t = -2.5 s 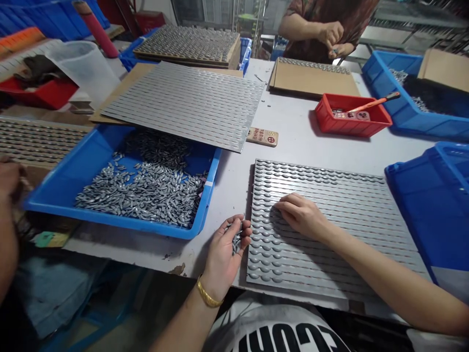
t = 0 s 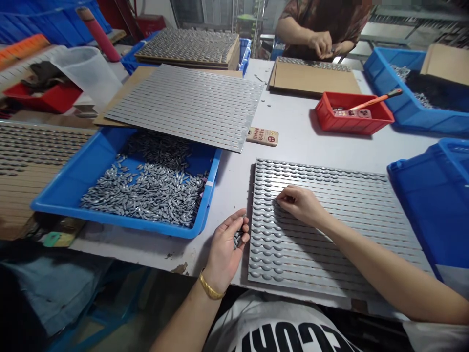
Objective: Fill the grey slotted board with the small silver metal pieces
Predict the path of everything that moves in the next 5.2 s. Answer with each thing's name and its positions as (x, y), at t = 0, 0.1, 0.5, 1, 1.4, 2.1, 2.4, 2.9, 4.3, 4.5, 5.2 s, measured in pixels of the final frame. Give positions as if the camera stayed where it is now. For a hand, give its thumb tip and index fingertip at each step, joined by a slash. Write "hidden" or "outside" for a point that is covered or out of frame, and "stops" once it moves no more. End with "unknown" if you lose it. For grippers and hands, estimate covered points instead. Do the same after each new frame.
handful of small silver metal pieces: (238, 238) (239, 238) (244, 233) (230, 227) (238, 233) (247, 233) (224, 218) (237, 226) (235, 225) (232, 224) (236, 229)
left hand: (245, 218)/(246, 212) (247, 220)/(247, 214) (253, 216)/(251, 215) (235, 212)/(239, 206) (241, 216)/(242, 211) (255, 213)/(255, 214) (229, 204)/(233, 201) (239, 211)/(239, 209) (234, 209)/(238, 205) (232, 212)/(234, 205) (241, 212)/(241, 207)
right hand: (279, 200)/(278, 203) (279, 200)/(278, 202) (263, 220)/(256, 212) (279, 199)/(276, 197) (277, 196)/(274, 198) (257, 212)/(250, 209) (278, 192)/(274, 189) (282, 192)/(274, 193) (250, 204)/(247, 201) (273, 186)/(274, 185) (279, 186)/(274, 188)

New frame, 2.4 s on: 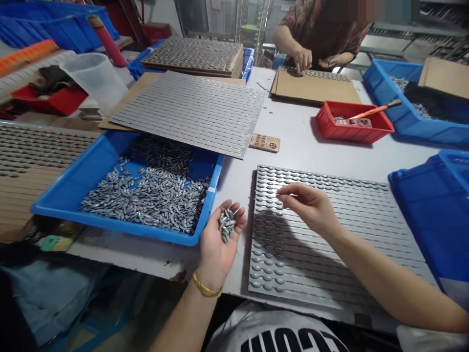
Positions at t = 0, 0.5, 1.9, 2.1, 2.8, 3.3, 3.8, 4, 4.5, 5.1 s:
handful of small silver metal pieces: (226, 225) (239, 233) (237, 232) (234, 231) (237, 237) (238, 239) (228, 228) (237, 231) (236, 235) (239, 237)
left hand: (231, 211)/(236, 207) (241, 219)/(241, 216) (236, 216)/(240, 212) (235, 219)/(237, 212) (244, 219)/(243, 214) (246, 222)/(245, 217) (233, 216)/(235, 210) (238, 219)/(238, 213) (240, 215)/(242, 211) (252, 222)/(249, 224)
right hand: (282, 201)/(278, 197) (284, 199)/(277, 200) (253, 212)/(250, 209) (277, 195)/(278, 193) (282, 193)/(276, 195) (274, 198)/(270, 197) (275, 198)/(268, 198) (285, 189)/(278, 190) (284, 190)/(276, 192) (255, 225)/(255, 226)

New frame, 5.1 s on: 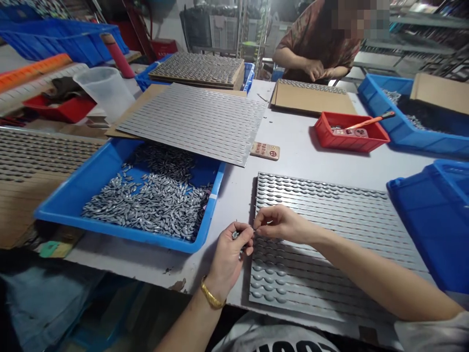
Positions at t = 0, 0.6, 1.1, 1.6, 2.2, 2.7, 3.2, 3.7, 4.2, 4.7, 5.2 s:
handful of small silver metal pieces: (240, 243) (237, 243) (237, 241) (236, 242) (238, 236) (237, 236) (242, 240) (239, 239) (240, 241) (264, 230) (256, 224)
left hand: (253, 229)/(249, 231) (243, 227)/(240, 223) (239, 225)/(242, 219) (237, 224)/(240, 217) (240, 222)/(240, 217) (240, 224)/(242, 216) (244, 227)/(245, 216) (243, 224)/(242, 219) (249, 224)/(249, 217) (280, 220)/(274, 218) (256, 207)/(258, 203)
right hand: (256, 232)/(256, 233) (283, 193)/(278, 194) (284, 195)/(278, 195) (248, 228)/(244, 230) (289, 193)/(287, 192) (289, 194)/(285, 195) (253, 223)/(245, 219) (291, 200)/(288, 200) (294, 199)/(286, 200) (288, 217)/(282, 214) (306, 199)/(299, 198)

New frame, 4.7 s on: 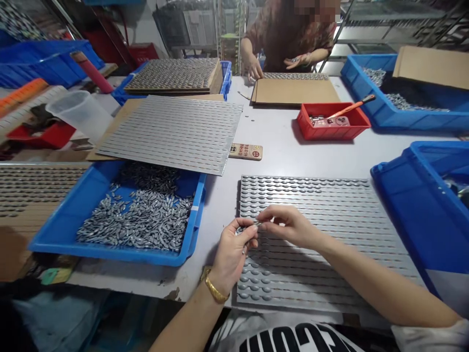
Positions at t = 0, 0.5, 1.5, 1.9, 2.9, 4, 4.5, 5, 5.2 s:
handful of small silver metal pieces: (243, 239) (237, 233) (258, 232) (259, 232) (264, 227) (266, 235) (269, 238) (271, 241) (273, 243)
left hand: (257, 228)/(253, 225) (236, 216)/(239, 211) (271, 218)/(268, 218) (264, 216)/(265, 211) (279, 218)/(274, 215) (269, 218)/(270, 214) (278, 221)/(276, 218) (277, 223)/(278, 220) (278, 229)/(277, 221)
right hand: (265, 224)/(260, 221) (287, 200)/(280, 200) (279, 217)/(273, 215) (288, 201)/(282, 202) (285, 221)/(277, 220) (290, 194)/(286, 198) (287, 219)/(277, 210) (296, 211)/(291, 214) (293, 199)/(288, 201)

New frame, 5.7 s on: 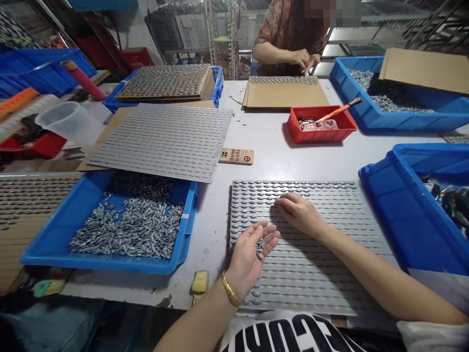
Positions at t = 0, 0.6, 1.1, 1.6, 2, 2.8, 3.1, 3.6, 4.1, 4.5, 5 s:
handful of small silver metal pieces: (260, 248) (263, 246) (258, 243) (269, 247) (268, 247) (281, 239) (280, 239) (281, 239) (280, 234) (286, 234) (286, 232)
left hand: (264, 227)/(266, 223) (267, 227)/(270, 222) (259, 232)/(262, 226) (271, 234)/(271, 231) (275, 232)/(274, 231) (287, 225)/(290, 225) (284, 231)/(285, 224) (285, 227)/(288, 223) (293, 224)/(289, 223) (291, 227)/(287, 220) (289, 224)/(289, 219)
right hand: (280, 208)/(274, 206) (276, 234)/(268, 237) (287, 199)/(284, 199) (288, 198)/(283, 200) (288, 199)/(283, 199) (293, 225)/(285, 223) (300, 203)/(294, 203) (300, 201)/(292, 201) (293, 226)/(289, 224) (309, 200)/(302, 201) (309, 200)/(299, 198)

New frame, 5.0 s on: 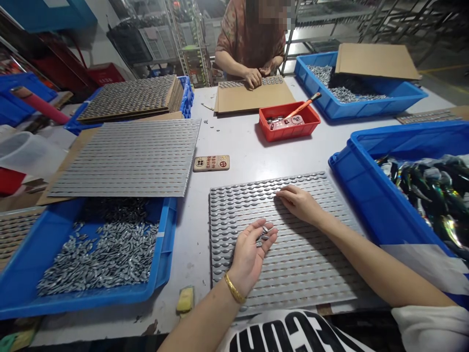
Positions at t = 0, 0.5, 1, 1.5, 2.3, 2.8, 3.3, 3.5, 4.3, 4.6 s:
handful of small silver metal pieces: (262, 236) (264, 237) (263, 239) (264, 241) (257, 250) (252, 245) (243, 242) (248, 245) stops
left hand: (264, 227)/(264, 221) (269, 228)/(266, 219) (268, 226)/(266, 224) (266, 228)/(268, 224) (262, 234)/(260, 232) (264, 236)/(262, 232) (248, 235)/(245, 227) (252, 235)/(251, 231) stops
right hand: (283, 199)/(275, 198) (275, 225)/(273, 226) (286, 195)/(284, 195) (287, 195)/(283, 197) (289, 199)/(284, 197) (268, 237)/(260, 235) (272, 210)/(272, 211) (267, 206)/(265, 207) stops

